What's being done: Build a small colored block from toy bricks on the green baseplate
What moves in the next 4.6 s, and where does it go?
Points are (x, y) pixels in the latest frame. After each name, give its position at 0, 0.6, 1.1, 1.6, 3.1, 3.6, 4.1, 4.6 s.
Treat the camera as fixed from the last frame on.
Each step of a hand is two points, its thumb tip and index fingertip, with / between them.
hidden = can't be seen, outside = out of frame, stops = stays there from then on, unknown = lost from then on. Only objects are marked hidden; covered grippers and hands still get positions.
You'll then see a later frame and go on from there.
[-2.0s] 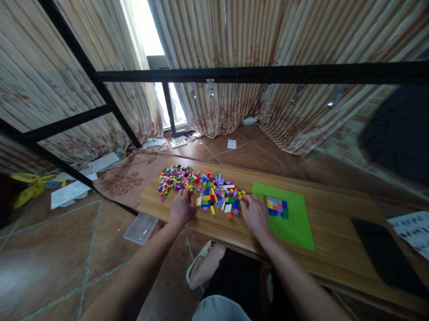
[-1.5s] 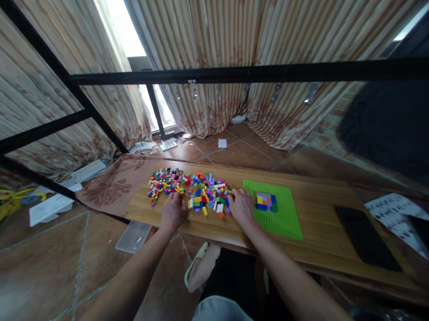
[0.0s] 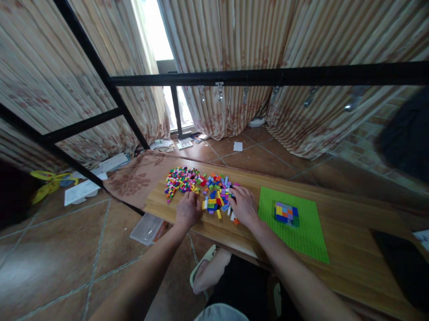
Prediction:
small dark brick: hidden hidden (230, 186) (276, 220) (293, 220) stops
right hand: (230, 198)/(228, 192) (228, 191)/(229, 192) (230, 187)/(229, 188) (273, 223)/(274, 218) (296, 219)/(290, 218) stops

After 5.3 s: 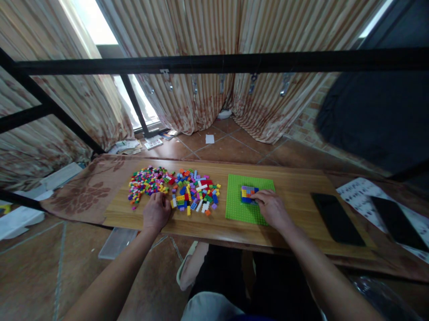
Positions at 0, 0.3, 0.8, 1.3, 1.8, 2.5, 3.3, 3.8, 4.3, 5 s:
right hand: (256, 199)/(248, 200) (257, 199)/(249, 201) (262, 197)/(261, 191) (255, 198)/(258, 190) (256, 205)/(252, 200) (255, 202)/(252, 200) (255, 200)/(254, 197) (253, 194)/(260, 189) (251, 195)/(258, 190) (205, 205)/(203, 206)

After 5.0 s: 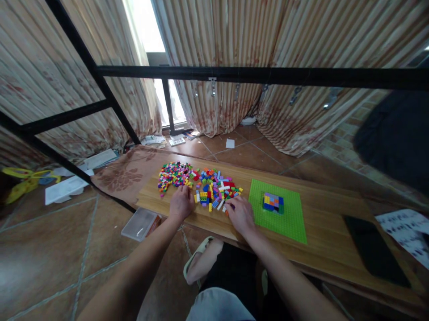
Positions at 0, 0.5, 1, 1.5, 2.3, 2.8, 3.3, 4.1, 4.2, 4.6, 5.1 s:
small black brick: hidden (239, 205) (235, 206) (232, 205) (237, 203) (245, 206) (279, 211) (277, 208) (277, 208) (277, 209) (278, 212)
right hand: (227, 204)/(225, 205) (235, 204)/(232, 203) (233, 205)/(231, 202) (231, 205)/(227, 202) (240, 205)/(240, 200) (248, 210)/(247, 202) (284, 213)/(281, 210) (278, 210)/(274, 209) (278, 210)/(274, 209) (278, 211)/(274, 210) (278, 216)/(274, 209)

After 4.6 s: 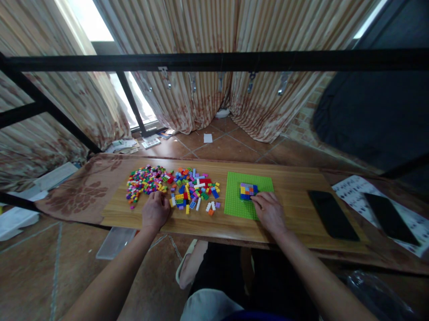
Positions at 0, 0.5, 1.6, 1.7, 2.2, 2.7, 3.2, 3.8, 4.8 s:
right hand: (253, 200)/(250, 200) (254, 205)/(250, 199) (253, 189)/(248, 185) (264, 174)/(256, 172) (238, 185)/(241, 178) (238, 184)/(242, 180) (252, 176)/(247, 177) (241, 218)/(249, 196) (235, 217)/(239, 199)

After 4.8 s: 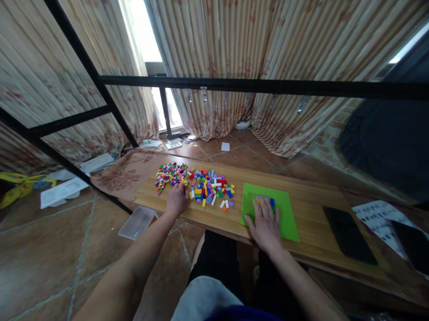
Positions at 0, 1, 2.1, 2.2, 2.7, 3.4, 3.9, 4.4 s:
long white brick: (214, 201) hidden (244, 194) (247, 194) (274, 196) (263, 195) stops
right hand: (247, 215)/(252, 201) (213, 203)/(213, 200) (249, 198)/(244, 193) (251, 199)/(246, 194) (281, 200)/(277, 197) (270, 197)/(264, 196) (265, 194)/(262, 194) (264, 194)/(260, 196)

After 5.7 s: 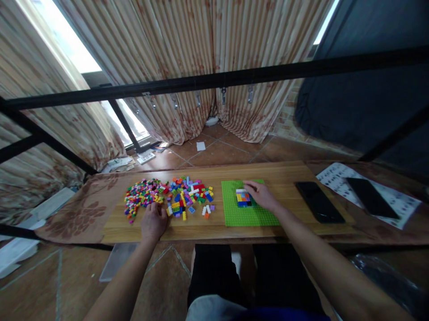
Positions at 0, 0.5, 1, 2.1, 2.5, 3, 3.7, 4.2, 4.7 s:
right hand: (246, 186)/(242, 185) (248, 188)/(245, 191) (248, 188)/(245, 187) (205, 210)/(203, 209) (210, 201)/(209, 198) (210, 199)/(208, 195) (212, 199)/(211, 197) (203, 202)/(203, 199) (205, 201)/(204, 200)

